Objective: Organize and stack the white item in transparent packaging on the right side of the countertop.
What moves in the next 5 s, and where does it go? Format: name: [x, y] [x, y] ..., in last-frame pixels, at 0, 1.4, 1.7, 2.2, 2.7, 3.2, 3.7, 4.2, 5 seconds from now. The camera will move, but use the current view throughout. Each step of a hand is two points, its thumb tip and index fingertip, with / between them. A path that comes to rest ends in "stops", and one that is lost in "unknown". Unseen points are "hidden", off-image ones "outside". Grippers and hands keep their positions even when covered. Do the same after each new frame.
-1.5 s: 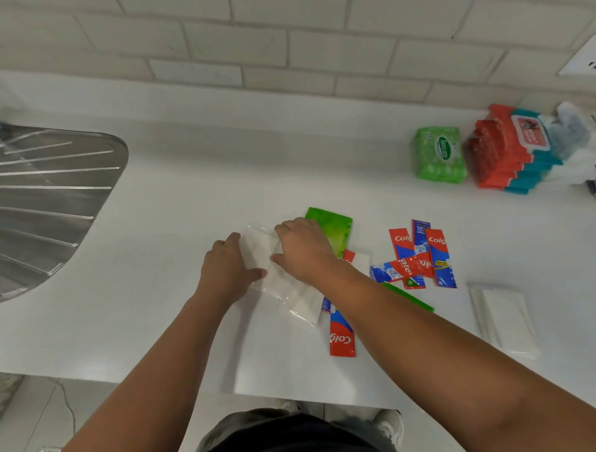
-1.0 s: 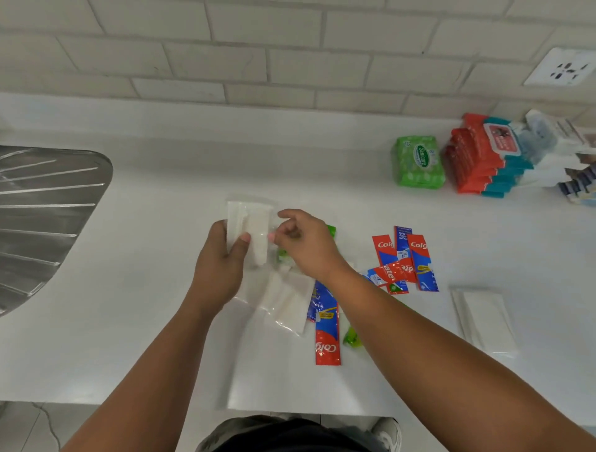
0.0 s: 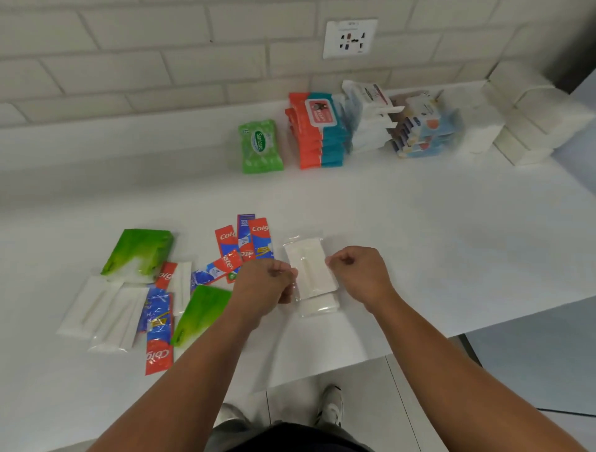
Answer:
white napkin in clear packet: [310, 267] [313, 288] [313, 288] [313, 288] [313, 288] [313, 288] hidden hidden hidden
white napkin in clear packet: [90, 307] [90, 307] [93, 304] [75, 295] [141, 256] [293, 267] [313, 280] [313, 279] [332, 276]
left hand: [291, 271]/[290, 277] [95, 302]/[89, 291] [97, 317]/[72, 299] [62, 298]/[51, 308] [121, 261]/[120, 263] [275, 269]/[272, 275] [302, 278]/[283, 271] [294, 272]/[278, 263] [128, 329]/[103, 305]
right hand: [330, 258]/[329, 265] [121, 304]/[124, 291] [104, 317]/[114, 317] [95, 314]/[98, 303] [166, 258]/[158, 258] [315, 265]/[311, 272] [336, 277]/[336, 267] [331, 276]/[333, 255] [128, 331]/[138, 315]

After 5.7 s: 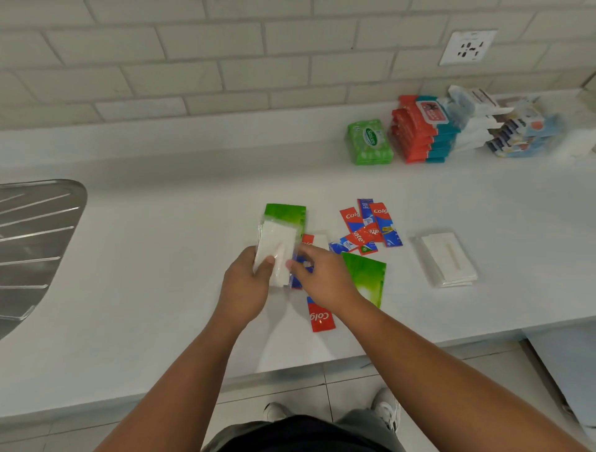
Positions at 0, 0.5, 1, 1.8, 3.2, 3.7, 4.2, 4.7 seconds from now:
white napkin in clear packet: [277, 250] [383, 234] [462, 246] hidden [454, 258] [454, 258] [454, 258] hidden
white napkin in clear packet: [320, 242] [320, 242] [320, 242] [320, 242] [320, 250] [337, 208] [417, 217] [468, 244]
left hand: [269, 255]/[271, 250] [363, 237]/[364, 238] [438, 249]/[442, 252] [389, 237]/[389, 235] [314, 237]/[312, 232] [332, 206]/[310, 186] [398, 218]/[394, 219] [445, 238]/[439, 242]
right hand: [288, 261]/[290, 252] [402, 234]/[398, 238] [483, 244]/[471, 247] [434, 233]/[433, 223] [317, 239]/[321, 227] [351, 210]/[349, 213] [428, 205]/[428, 204] [486, 231]/[480, 229]

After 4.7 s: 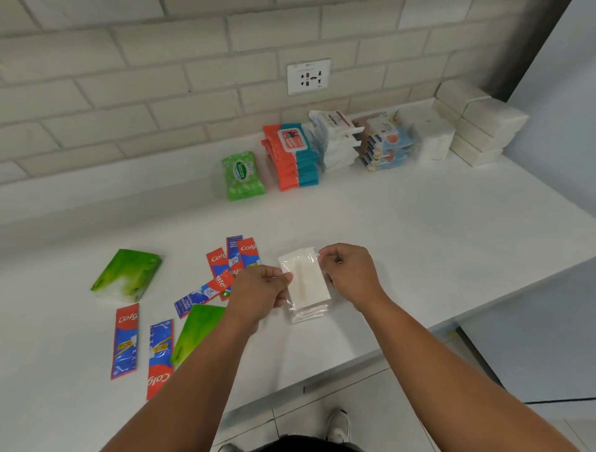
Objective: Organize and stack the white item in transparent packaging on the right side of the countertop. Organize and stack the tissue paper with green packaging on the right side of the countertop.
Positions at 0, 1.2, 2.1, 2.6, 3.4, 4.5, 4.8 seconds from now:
white napkin in clear packet: [304, 278] [296, 251] [219, 214] [196, 191] [192, 184] stops
green tissue pack: [197, 336] [197, 336] [197, 336] [197, 336] [197, 336] [197, 336] [219, 336]
left hand: [288, 274]/[284, 278] [292, 251]/[293, 261] [211, 216]/[209, 227] [187, 199]/[185, 204] [180, 180]/[173, 192] [194, 293]/[189, 286] [204, 320]/[190, 319]
right hand: [325, 260]/[318, 259] [317, 256]/[305, 253] [234, 215]/[232, 202] [196, 189]/[203, 189] [193, 175]/[196, 181] [210, 295]/[208, 292] [220, 342]/[218, 304]

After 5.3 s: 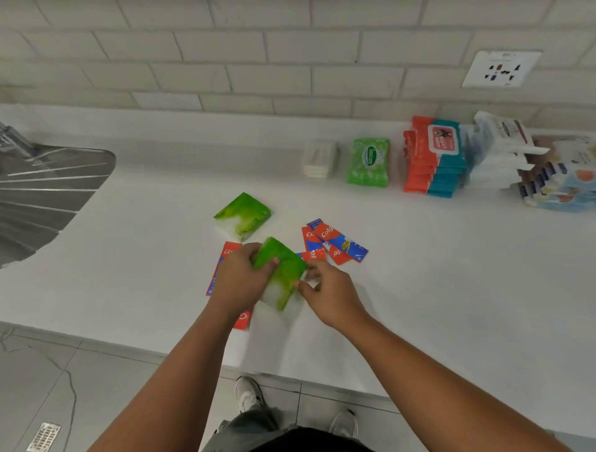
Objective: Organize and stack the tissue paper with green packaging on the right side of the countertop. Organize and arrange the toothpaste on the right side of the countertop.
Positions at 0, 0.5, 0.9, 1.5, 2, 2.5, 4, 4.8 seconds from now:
green tissue pack: [277, 273] [250, 221] [240, 209] [238, 210] [252, 209] [265, 180] [274, 142] [268, 148]
green tissue pack: [242, 216] [242, 216] [249, 216] [259, 214] [248, 231] [263, 201] hidden [266, 166]
left hand: [275, 258]/[267, 249] [236, 206]/[240, 193] [229, 193]/[228, 185] [221, 197]/[227, 192] [231, 208]/[238, 199] [251, 183]/[256, 175] [263, 144]/[264, 148] [235, 231]/[238, 224]
right hand: [295, 280]/[302, 263] [244, 200]/[241, 201] [252, 199]/[259, 198] [238, 211]/[253, 206] [259, 213]/[277, 204] [271, 188]/[268, 179] [277, 152]/[281, 147] [254, 225]/[251, 218]

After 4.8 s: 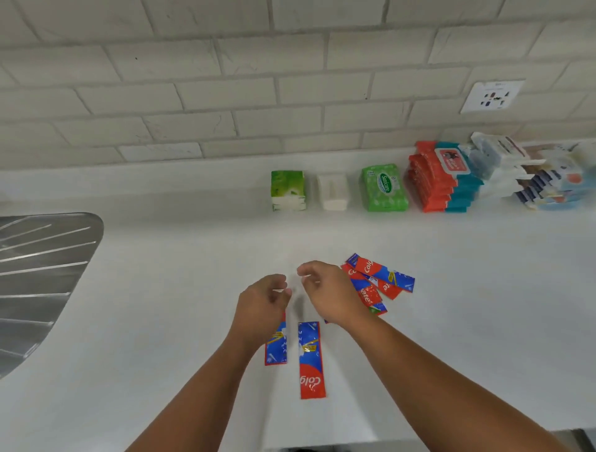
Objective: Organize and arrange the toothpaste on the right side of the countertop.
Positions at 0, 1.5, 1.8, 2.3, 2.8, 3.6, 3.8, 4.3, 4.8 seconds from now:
red and blue toothpaste sachet: [311, 360] [275, 333] [274, 334] [277, 336] [277, 336] [277, 336] [277, 336] hidden hidden
red and blue toothpaste sachet: [359, 300] [359, 300] [359, 300] [343, 308] [348, 306] [270, 325] stops
left hand: [286, 288]/[283, 277] [268, 324]/[265, 330] [268, 323]/[261, 326] [328, 304]/[322, 288] [336, 300]/[332, 307] [270, 325]/[260, 326] [270, 330]/[262, 329] [279, 334]/[261, 310] [285, 360]/[274, 325]
right hand: [306, 277]/[298, 269] [287, 323]/[293, 327] [285, 324]/[291, 323] [351, 303]/[346, 283] [354, 297]/[349, 296] [288, 314]/[299, 320] [281, 325]/[291, 327] [287, 322]/[294, 309] [284, 353]/[281, 319]

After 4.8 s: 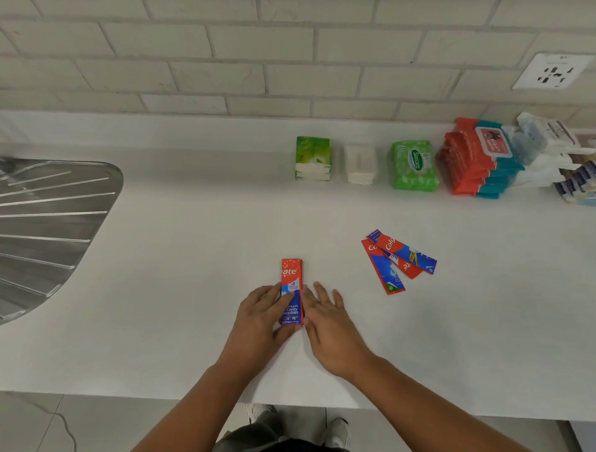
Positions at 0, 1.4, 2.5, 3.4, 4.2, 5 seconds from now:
red and blue toothpaste sachet: [292, 291] [271, 164] [276, 164] stops
red and blue toothpaste sachet: [406, 253] [406, 253] [406, 253] [413, 251] [382, 262] [393, 277]
left hand: [300, 324]/[291, 290] [273, 181]/[274, 166] [343, 232]/[342, 222] [401, 241]/[396, 221] [376, 255]/[372, 264] [383, 242]/[384, 251]
right hand: [299, 318]/[298, 285] [272, 181]/[279, 168] [371, 232]/[366, 220] [435, 263]/[430, 272] [409, 260]/[414, 253] [399, 252]/[397, 254]

